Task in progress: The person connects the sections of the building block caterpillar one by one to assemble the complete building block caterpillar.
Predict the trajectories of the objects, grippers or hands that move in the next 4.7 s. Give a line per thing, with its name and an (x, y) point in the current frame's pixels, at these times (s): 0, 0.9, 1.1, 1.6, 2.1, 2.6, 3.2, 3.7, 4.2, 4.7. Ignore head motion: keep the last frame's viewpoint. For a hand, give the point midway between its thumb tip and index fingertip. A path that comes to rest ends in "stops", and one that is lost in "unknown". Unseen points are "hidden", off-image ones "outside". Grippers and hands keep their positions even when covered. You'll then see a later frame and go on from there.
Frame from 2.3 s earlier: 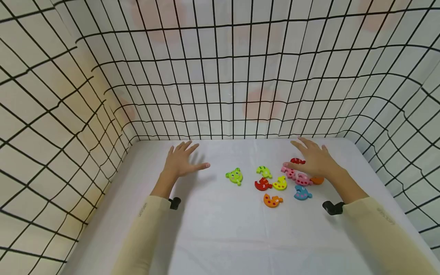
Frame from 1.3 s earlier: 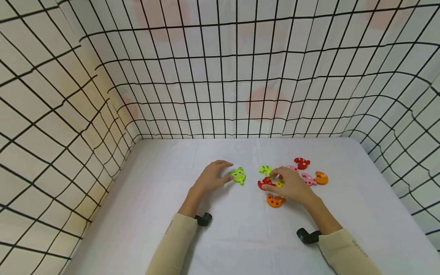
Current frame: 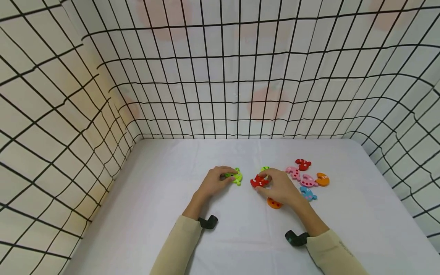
red caterpillar body block: (259, 182) (243, 183) (243, 184) (243, 185) (242, 185) (240, 185) (237, 183) stops
orange spotted caterpillar body block: (274, 203) (274, 203) (274, 203) (274, 203) (274, 203) (274, 203) (273, 198) (273, 198) (269, 194) (257, 188)
right hand: (260, 182) (244, 183) (243, 184) (243, 185) (246, 185) (268, 190) (270, 197) (272, 198) (268, 193) (257, 186)

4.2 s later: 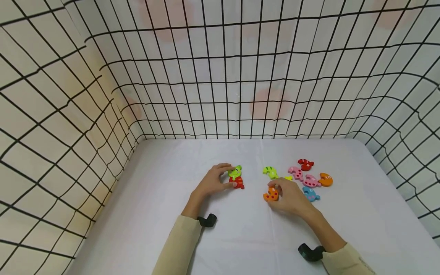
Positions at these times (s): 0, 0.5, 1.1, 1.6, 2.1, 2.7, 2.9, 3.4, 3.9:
orange spotted caterpillar body block: (271, 195) (260, 189) (247, 187) (244, 186) (243, 186) stops
right hand: (271, 194) (259, 187) (246, 187) (245, 186) (243, 186) (254, 182) (261, 181) (283, 180) (299, 178)

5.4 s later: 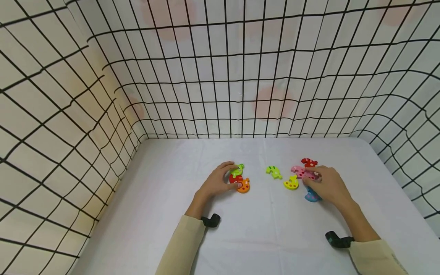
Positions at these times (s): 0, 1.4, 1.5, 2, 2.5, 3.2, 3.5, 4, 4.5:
pink spotted caterpillar body block: (311, 176) (251, 179) (250, 178) (251, 178) (250, 180) (246, 178) stops
right hand: (307, 175) (252, 178) (250, 179) (251, 179) (251, 181) (274, 171) (274, 172) (274, 173) (270, 172)

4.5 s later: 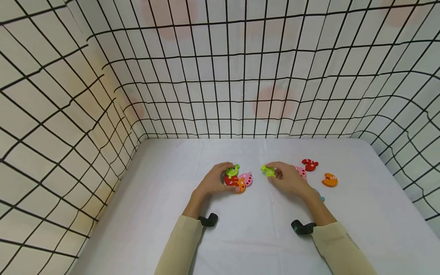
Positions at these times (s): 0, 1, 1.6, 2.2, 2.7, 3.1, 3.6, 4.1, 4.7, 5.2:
green caterpillar body block: (268, 171) (252, 172) (252, 174) (249, 171) stops
blue caterpillar body block: (321, 197) (321, 197) (321, 197) (321, 197) (321, 197) (315, 196) (315, 192) (305, 182) (280, 176) (263, 175)
right hand: (270, 172) (254, 173) (255, 175) (278, 176) (303, 187) (309, 194) (311, 191) (302, 182) (277, 176) (262, 175)

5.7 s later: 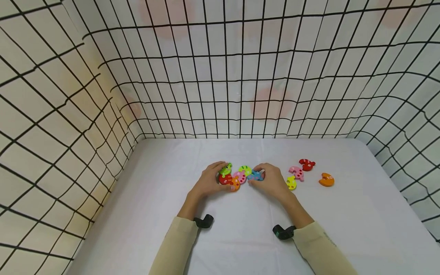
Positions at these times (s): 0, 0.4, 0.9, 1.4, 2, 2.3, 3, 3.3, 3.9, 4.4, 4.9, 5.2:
yellow spotted caterpillar body block: (291, 183) (291, 183) (291, 183) (291, 183) (290, 184) (289, 184) (284, 184) (279, 180) (268, 178) (259, 178) stops
right hand: (254, 176) (254, 177) (257, 177) (278, 178) (290, 184) (289, 185) (284, 184) (280, 180) (269, 177) (260, 178) (260, 179) (263, 178)

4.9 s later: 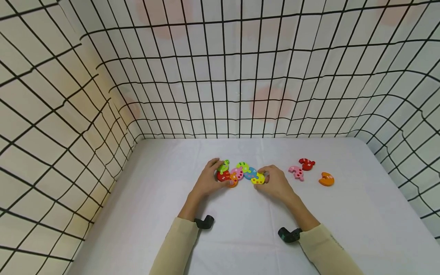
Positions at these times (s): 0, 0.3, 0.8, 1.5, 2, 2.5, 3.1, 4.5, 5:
red caterpillar body block: (307, 164) (307, 164) (307, 164) (306, 164) (306, 164) (305, 163) (289, 165) (264, 176) (265, 176)
right hand: (259, 179) (263, 177) (290, 172) (310, 164) (307, 166) (306, 165) (289, 167) (266, 178) (278, 172)

